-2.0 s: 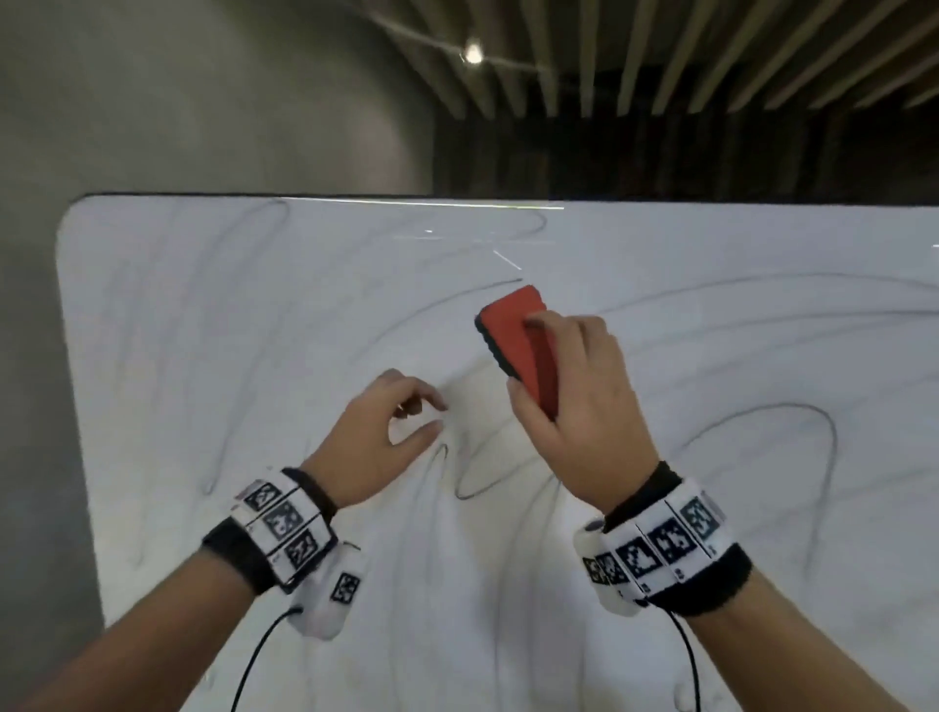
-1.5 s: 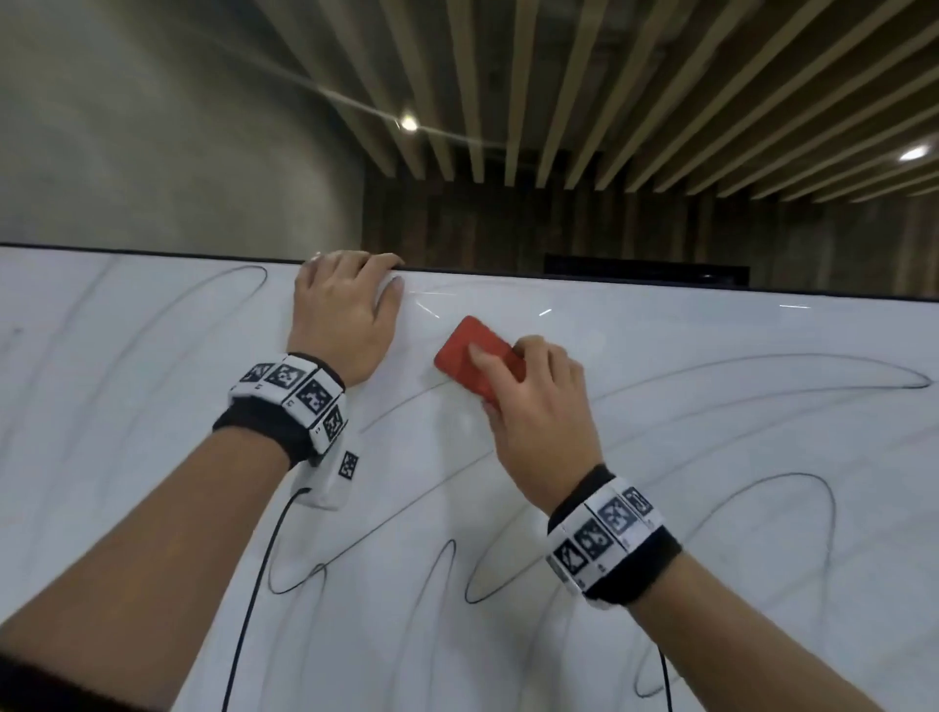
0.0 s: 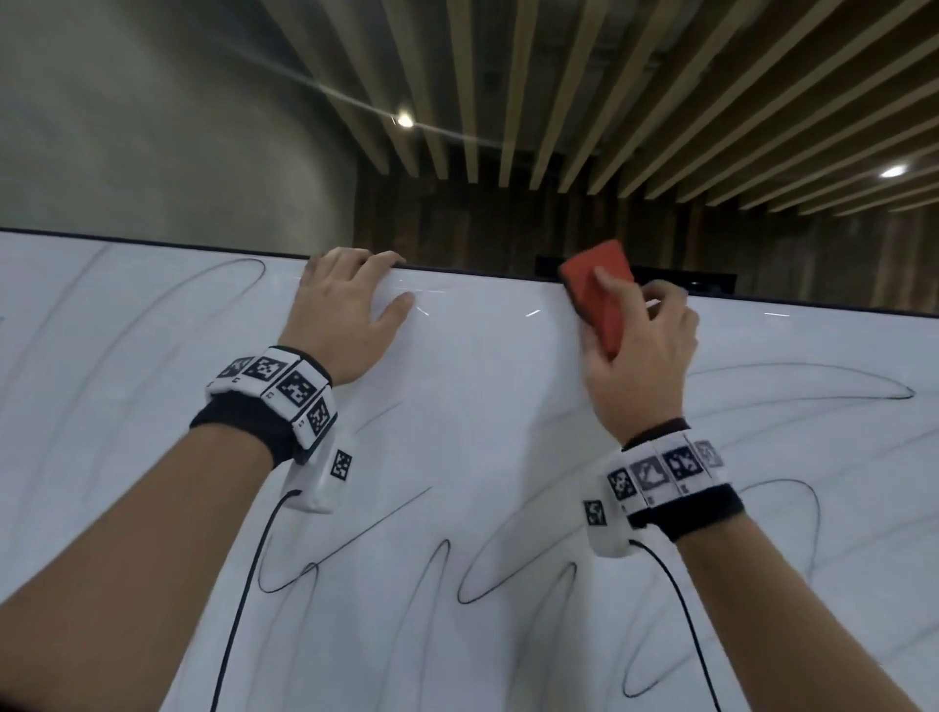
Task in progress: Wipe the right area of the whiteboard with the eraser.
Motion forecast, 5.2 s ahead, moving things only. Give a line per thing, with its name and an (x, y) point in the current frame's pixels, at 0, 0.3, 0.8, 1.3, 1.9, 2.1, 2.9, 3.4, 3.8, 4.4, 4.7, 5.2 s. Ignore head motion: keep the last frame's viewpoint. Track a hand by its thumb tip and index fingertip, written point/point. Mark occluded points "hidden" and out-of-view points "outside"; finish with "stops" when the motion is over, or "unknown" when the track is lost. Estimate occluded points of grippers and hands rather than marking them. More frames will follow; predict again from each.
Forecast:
red whiteboard eraser: (602, 297) (452, 534) (473, 538) (509, 505) (565, 508) (692, 344) (627, 538) (679, 493) (804, 373) (865, 388) outside (825, 449)
left hand: (404, 292)/(393, 265) (413, 304)/(393, 266) (487, 295)/(458, 269) (498, 313)/(472, 275) (546, 313)/(537, 279) (553, 312)/(538, 279) (556, 317)/(535, 280) (689, 351)/(669, 295) (692, 357)/(669, 293) (695, 360)/(669, 294) stops
right hand: (584, 326)/(598, 279) (489, 549)/(438, 536) (512, 557)/(461, 531) (534, 515)/(499, 489) (590, 535)/(550, 506) (693, 379)/(683, 327) (645, 550)/(616, 525) (691, 515)/(676, 481) (791, 402)/(814, 360) (847, 413)/(879, 373) (901, 417)/outside (800, 474)/(820, 435)

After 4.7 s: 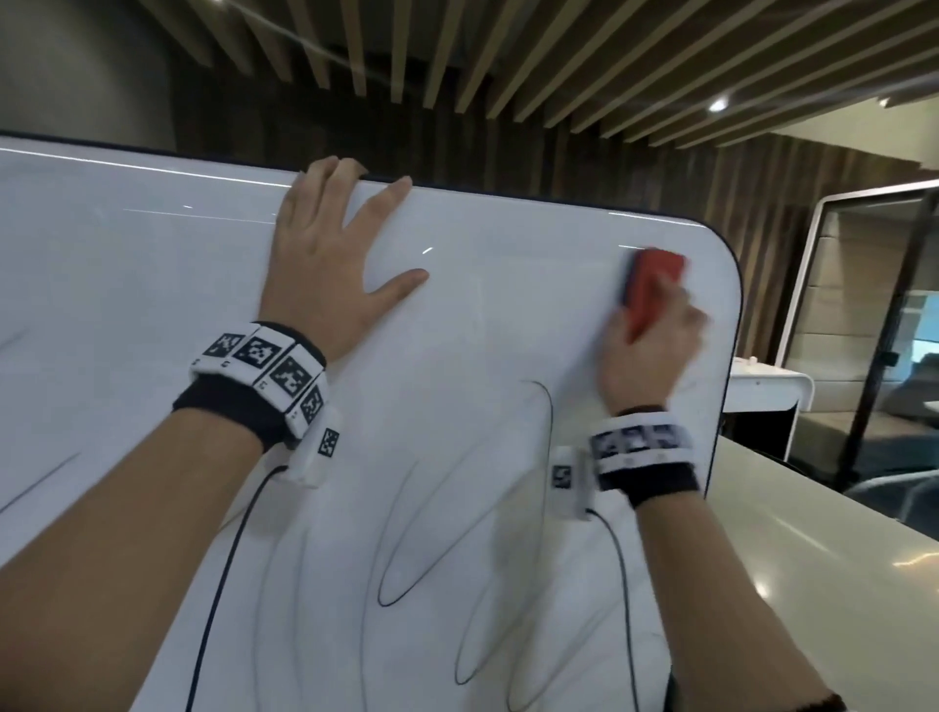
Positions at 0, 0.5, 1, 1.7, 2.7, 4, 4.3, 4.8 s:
red whiteboard eraser: (650, 298) (555, 347) (591, 373) (571, 419) (555, 409) (570, 572) (366, 516) (316, 587)
left hand: (419, 260)/(391, 180) (415, 267)/(391, 182) (411, 277)/(389, 186) (434, 327)/(424, 253) (431, 371)/(400, 304) (289, 421)/(258, 349) stops
right hand: (620, 312)/(655, 279) (533, 375)/(554, 335) (561, 385)/(592, 358) (558, 442)/(579, 407) (539, 431)/(562, 393) (551, 562)/(592, 565) (368, 548)/(375, 506) (328, 612)/(308, 583)

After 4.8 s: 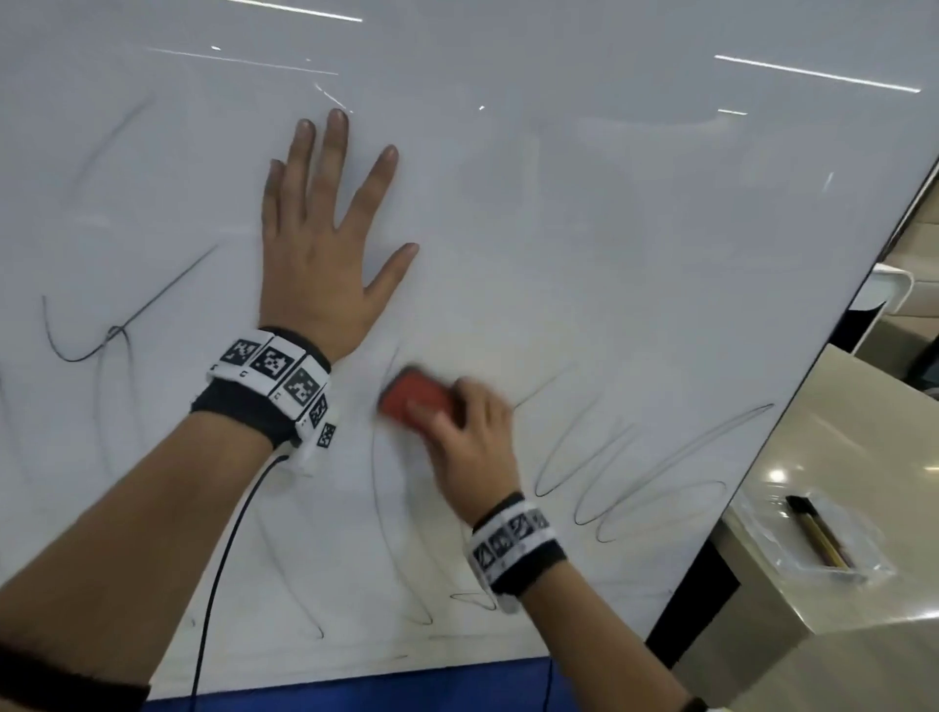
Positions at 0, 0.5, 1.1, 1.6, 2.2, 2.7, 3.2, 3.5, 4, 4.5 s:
red whiteboard eraser: (425, 404) (427, 453) (377, 497) (516, 397) (506, 434) (558, 401) (616, 433) (677, 488) (711, 484) (748, 413)
left hand: (410, 235)/(381, 148) (400, 242)/(376, 156) (391, 239)/(373, 158) (433, 255)/(380, 163) (434, 253)/(377, 163) (532, 352)/(542, 287) (543, 346)/(538, 289) (542, 347)/(536, 289) (547, 348)/(536, 290) (550, 348)/(536, 292)
right hand: (434, 426)/(421, 398) (445, 468)/(420, 451) (409, 500)/(374, 497) (505, 423)/(517, 391) (503, 457)/(508, 429) (538, 419)/(563, 392) (586, 442)/(620, 424) (652, 482)/(684, 481) (704, 468)/(730, 482) (726, 411)/(764, 412)

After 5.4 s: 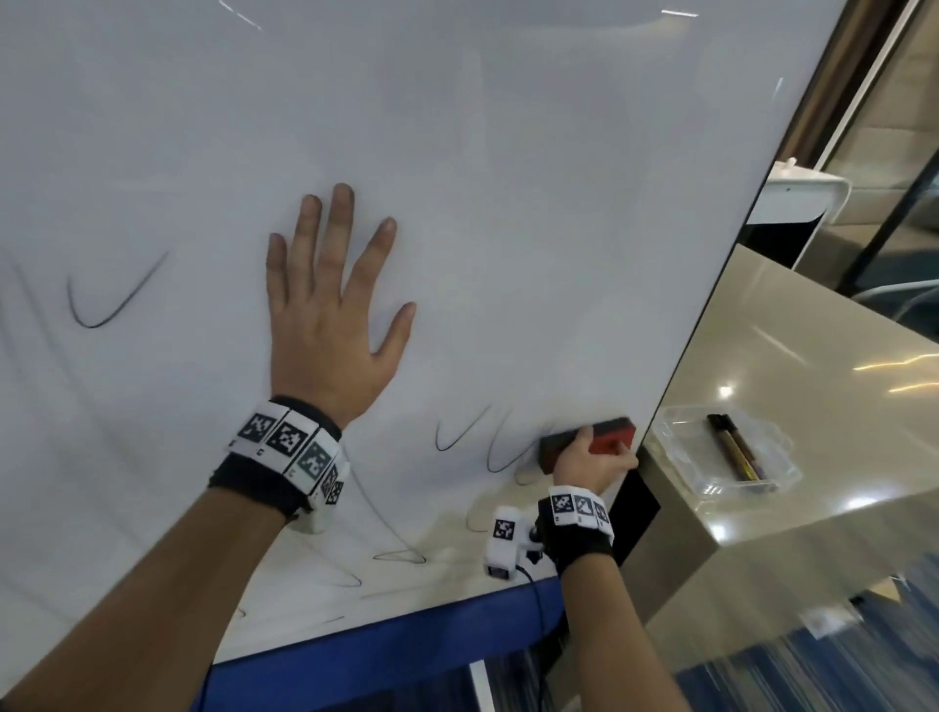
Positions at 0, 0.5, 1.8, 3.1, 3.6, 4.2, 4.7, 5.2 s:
red whiteboard eraser: (588, 443) (581, 448) (463, 411) (480, 465) (184, 153) (90, 129) (19, 163) (260, 394)
left hand: (405, 297)/(377, 220) (398, 307)/(377, 227) (285, 359)/(231, 290) (300, 372)/(239, 296) outside outside outside outside
right hand: (588, 427)/(614, 442) (583, 432)/(606, 450) (442, 416)/(484, 406) (464, 464)/(487, 463) (191, 204)/(172, 141) (121, 179)/(61, 85) (71, 209)/outside (284, 420)/(249, 387)

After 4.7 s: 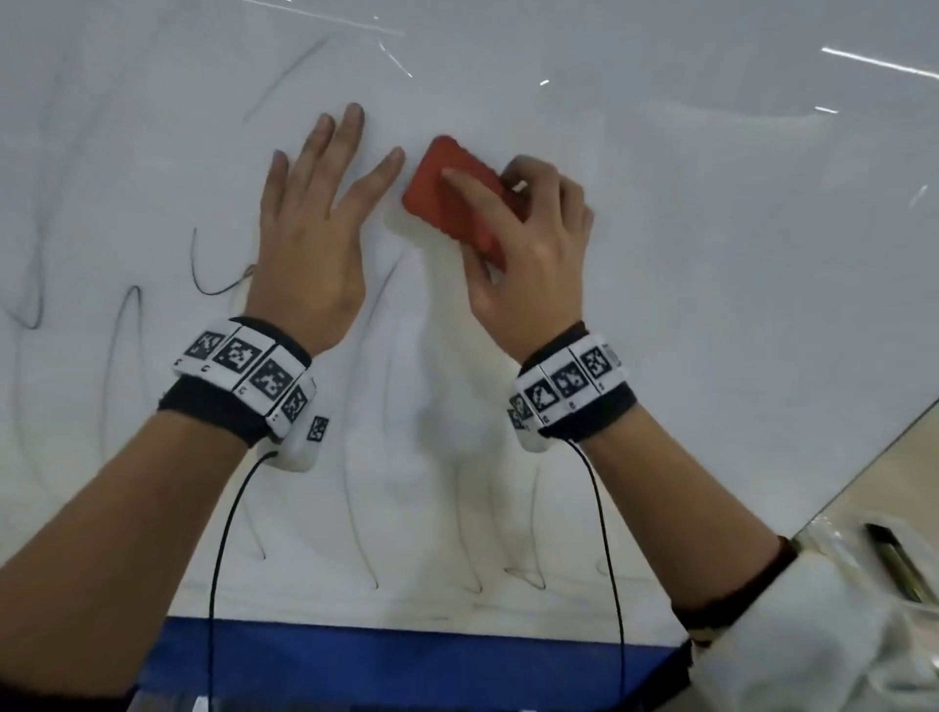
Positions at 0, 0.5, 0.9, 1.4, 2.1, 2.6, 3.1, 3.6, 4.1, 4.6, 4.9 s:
red whiteboard eraser: (465, 201) (505, 400) (481, 481) (466, 491) (644, 522) (526, 524) (626, 510) (717, 530) (729, 576) (717, 588) (654, 640)
left hand: (342, 224)/(387, 145) (382, 240)/(387, 153) (437, 251)/(391, 159) (488, 325)/(449, 256) (511, 415)/(493, 362) (514, 421)/(486, 366) (622, 468)/(641, 422) (612, 470)/(631, 423) (605, 474)/(622, 429) (604, 478)/(620, 435) (605, 478)/(616, 436)
right hand: (478, 237)/(467, 173) (515, 427)/(502, 392) (506, 496)/(476, 480) (486, 508)/(460, 489) (614, 522)/(660, 515) (511, 535)/(536, 516) (615, 511)/(653, 511) (715, 521)/(745, 539) (733, 565)/(754, 587) (723, 578)/(739, 602) (665, 627)/(672, 649)

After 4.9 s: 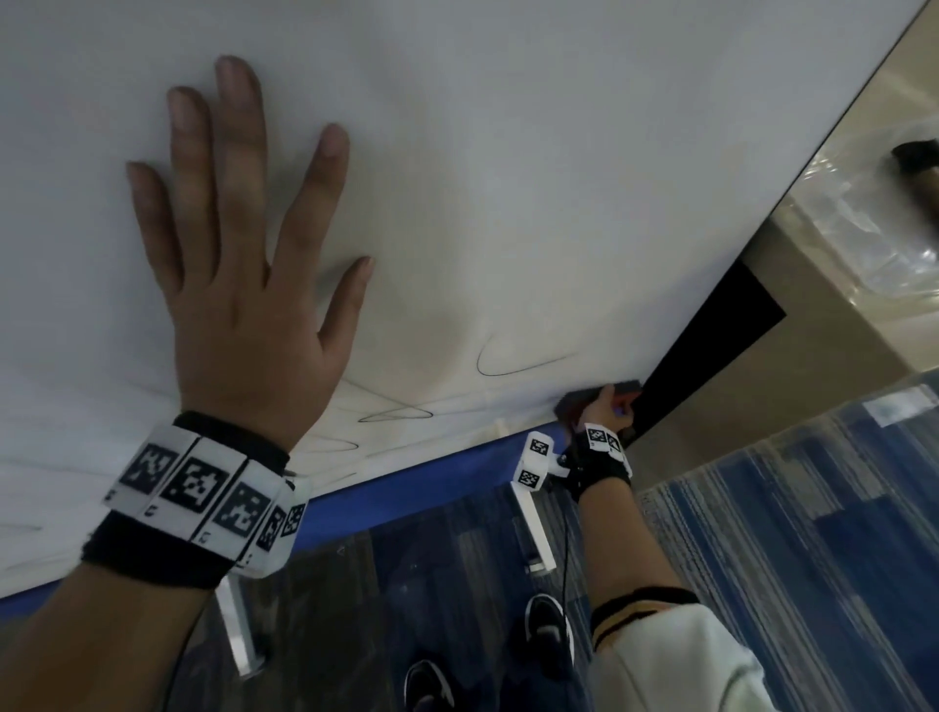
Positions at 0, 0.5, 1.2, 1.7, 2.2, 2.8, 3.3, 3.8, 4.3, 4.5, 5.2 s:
red whiteboard eraser: (599, 402) (601, 373) (564, 402) (522, 427) (508, 423) (480, 430) (461, 442) (422, 459) (425, 425) (436, 453) (308, 388)
left hand: (358, 251)/(309, 143) (354, 250)/(309, 136) (350, 257)/(314, 154) (351, 259)/(321, 152) (256, 301)/(145, 173) (263, 298)/(157, 178) (263, 300)/(164, 185) (254, 314)/(163, 199) (248, 317)/(167, 207) (251, 321)/(172, 213) (18, 377)/outside
right hand: (608, 386)/(622, 403) (596, 365)/(632, 369) (572, 389)/(594, 403) (523, 412)/(542, 426) (502, 405)/(536, 416) (482, 417)/(514, 430) (464, 422)/(497, 436) (420, 443)/(453, 454) (416, 422)/(464, 422) (440, 441)/(461, 455) (284, 389)/(358, 371)

